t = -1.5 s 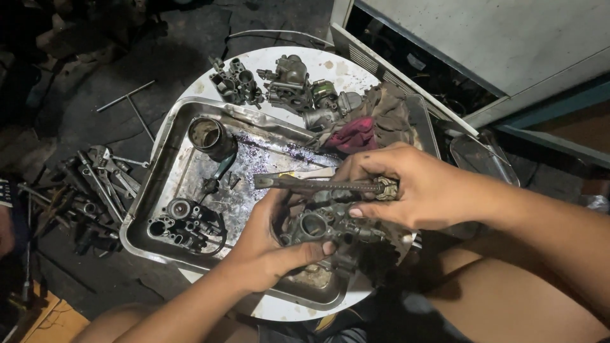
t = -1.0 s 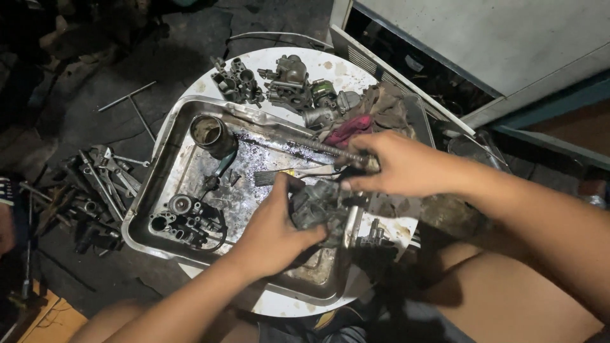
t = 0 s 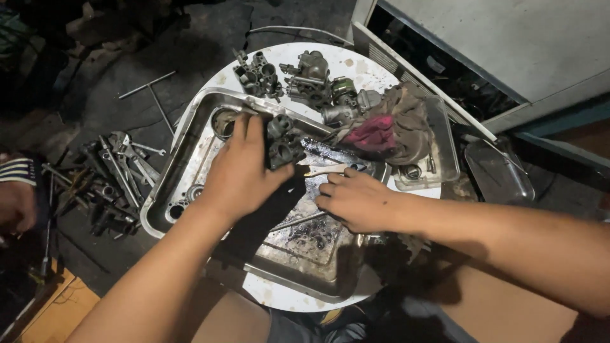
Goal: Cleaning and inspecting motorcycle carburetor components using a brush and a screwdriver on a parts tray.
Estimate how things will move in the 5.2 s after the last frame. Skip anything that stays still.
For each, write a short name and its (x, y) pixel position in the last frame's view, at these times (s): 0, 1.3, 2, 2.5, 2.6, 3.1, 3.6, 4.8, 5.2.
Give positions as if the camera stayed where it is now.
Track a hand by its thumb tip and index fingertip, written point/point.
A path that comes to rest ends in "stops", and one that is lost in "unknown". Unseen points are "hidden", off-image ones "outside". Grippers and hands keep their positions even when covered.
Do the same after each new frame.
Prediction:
grey metal carburetor body: (278, 143) (200, 118) (192, 123) (219, 125) (220, 124) (228, 122) (232, 123) (264, 140) (273, 148)
wooden-handled paintbrush: (319, 171) (296, 133) (299, 149) (352, 162) (351, 164) (317, 149) (346, 156) (355, 160) (381, 170)
left hand: (292, 173)/(261, 127) (223, 141)/(173, 98) (217, 143)/(161, 104) (238, 152)/(188, 107) (246, 151)/(188, 104) (244, 147)/(200, 107) (251, 149)/(203, 106) (280, 170)/(240, 119) (287, 179)/(250, 126)
right hand: (344, 218)/(326, 203) (328, 149)/(321, 124) (329, 170)/(325, 152) (369, 179)/(363, 160) (369, 174)/(361, 153) (343, 162)/(327, 148) (392, 179)/(363, 158) (396, 181)/(369, 157) (411, 180)/(396, 168)

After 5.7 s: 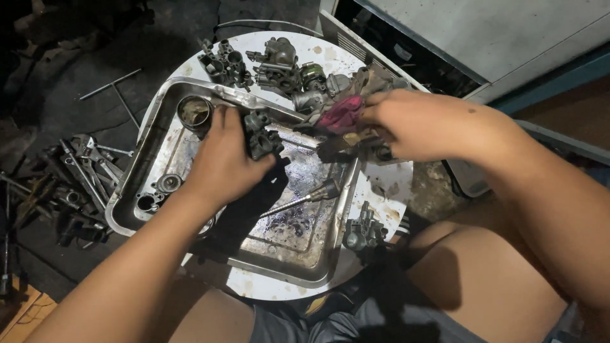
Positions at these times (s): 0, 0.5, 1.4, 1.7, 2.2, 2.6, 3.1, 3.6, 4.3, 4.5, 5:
grey metal carburetor body: (258, 135) (271, 132) (268, 131) (263, 130) (265, 130) (261, 135) (257, 136) (260, 136) stops
wooden-handled paintbrush: (356, 138) (359, 143) (327, 137) (310, 110) (317, 105) (326, 145) (299, 156) (314, 144) (300, 161) (320, 137) (300, 164)
left hand: (272, 165)/(238, 117) (283, 160)/(247, 101) (265, 161)/(251, 114) (266, 160)/(248, 110) (260, 168)/(246, 111) (255, 189)/(233, 135) (246, 186)/(234, 141) (247, 180)/(241, 148) (249, 176)/(242, 147) (254, 173)/(242, 145) (255, 173)/(243, 149)
right hand: (384, 133)/(371, 134) (387, 140)/(372, 136) (338, 128)/(327, 115) (329, 106)/(326, 89) (333, 95)/(342, 83) (364, 155)/(350, 140) (331, 165)/(324, 152) (337, 163)/(346, 160) (321, 188)/(331, 186) (340, 156)/(351, 155) (322, 190)/(337, 193)

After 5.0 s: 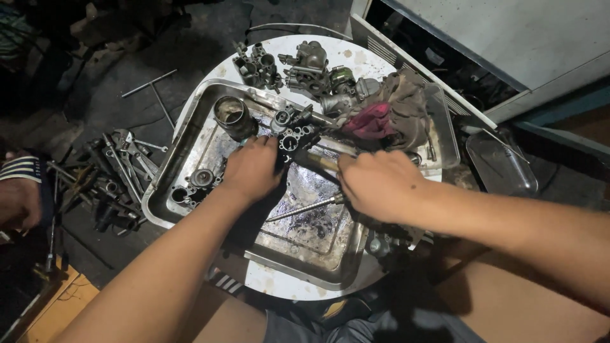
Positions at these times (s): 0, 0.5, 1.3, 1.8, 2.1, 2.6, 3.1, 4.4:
grey metal carburetor body: (292, 134) (291, 133) (292, 134) (300, 131) (304, 146) (311, 152) (313, 159) (313, 159)
wooden-handled paintbrush: (329, 164) (337, 156) (346, 149) (377, 160) (384, 131) (372, 134) (361, 156) (350, 163)
left hand: (283, 171)/(272, 147) (283, 172)/(273, 147) (291, 172)/(269, 139) (301, 153)/(291, 110) (301, 142)/(278, 116) (307, 145)/(288, 125) (303, 136)/(293, 126) (303, 138)/(295, 130)
right hand: (351, 191)/(364, 195) (358, 189)/(368, 184) (369, 177)/(379, 176) (401, 168)/(419, 172) (413, 143)/(419, 142) (400, 146)/(382, 121) (382, 158)/(371, 151) (371, 165)/(356, 161)

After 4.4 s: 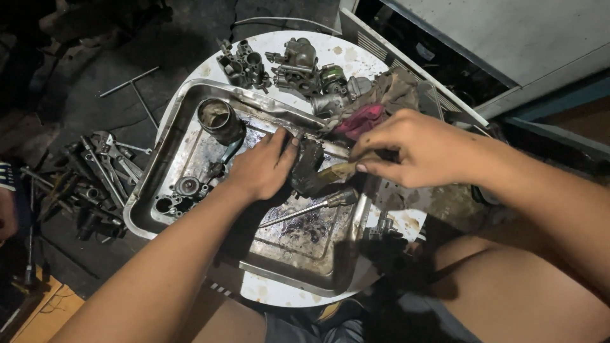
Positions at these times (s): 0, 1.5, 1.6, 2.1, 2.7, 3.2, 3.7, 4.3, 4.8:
wooden-handled paintbrush: (343, 171) (348, 142) (354, 134) (336, 166) (349, 138) (358, 136) (339, 145) (338, 132) (344, 139)
left hand: (293, 144)/(284, 134) (296, 142)/(285, 135) (293, 144)/(284, 134) (295, 142)/(284, 132) (292, 144)/(282, 132) (312, 190)/(280, 141) (309, 201)/(284, 146) stops
right hand: (364, 174)/(349, 169) (368, 147)/(362, 146) (371, 130)/(365, 128) (357, 169)/(347, 166) (372, 134)/(364, 131) (382, 134)/(372, 130) (364, 143)/(357, 140) (361, 131)/(358, 128) (364, 134)/(358, 135)

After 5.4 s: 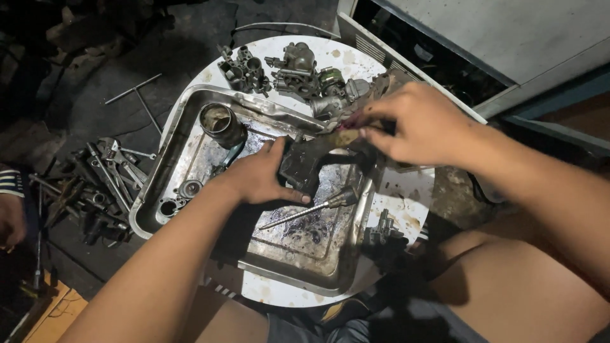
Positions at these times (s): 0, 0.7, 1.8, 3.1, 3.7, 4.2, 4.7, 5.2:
grey metal carburetor body: (298, 167) (302, 169) (307, 177) (290, 177) (288, 173) stops
wooden-handled paintbrush: (347, 137) (359, 132) (371, 155) (322, 144) (340, 140) (342, 151) (342, 147) (327, 152)
left hand: (310, 200)/(285, 146) (291, 192)/(286, 150) (319, 202)/(279, 185) (295, 186)/(259, 171) (293, 177)/(257, 167) (296, 171)/(257, 160) (285, 177)/(261, 149) (284, 177)/(262, 153)
right hand: (367, 134)/(362, 133) (378, 129)/(370, 126) (403, 150)/(393, 147) (351, 137)/(345, 140) (373, 130)/(360, 130) (371, 143)/(362, 146) (371, 137)/(354, 131) (355, 145)/(348, 146)

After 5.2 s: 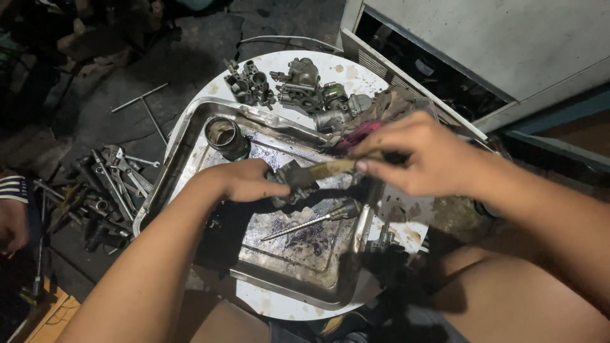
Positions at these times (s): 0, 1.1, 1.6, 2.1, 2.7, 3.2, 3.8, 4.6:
wooden-handled paintbrush: (332, 169) (332, 205) (346, 157) (352, 150) (345, 183) (342, 184) (346, 161) (342, 177)
left hand: (289, 191)/(267, 166) (288, 195)/(266, 166) (300, 195)/(266, 178) (298, 210)/(281, 165) (289, 209)/(284, 164) (290, 208)/(284, 165) (287, 209)/(286, 168) (287, 212)/(282, 173)
right hand: (360, 163)/(352, 163) (370, 211)/(358, 224) (374, 155)/(365, 149) (376, 143)/(368, 142) (371, 178)/(354, 177) (368, 180)/(353, 179) (372, 166)/(364, 159) (352, 181)/(344, 178)

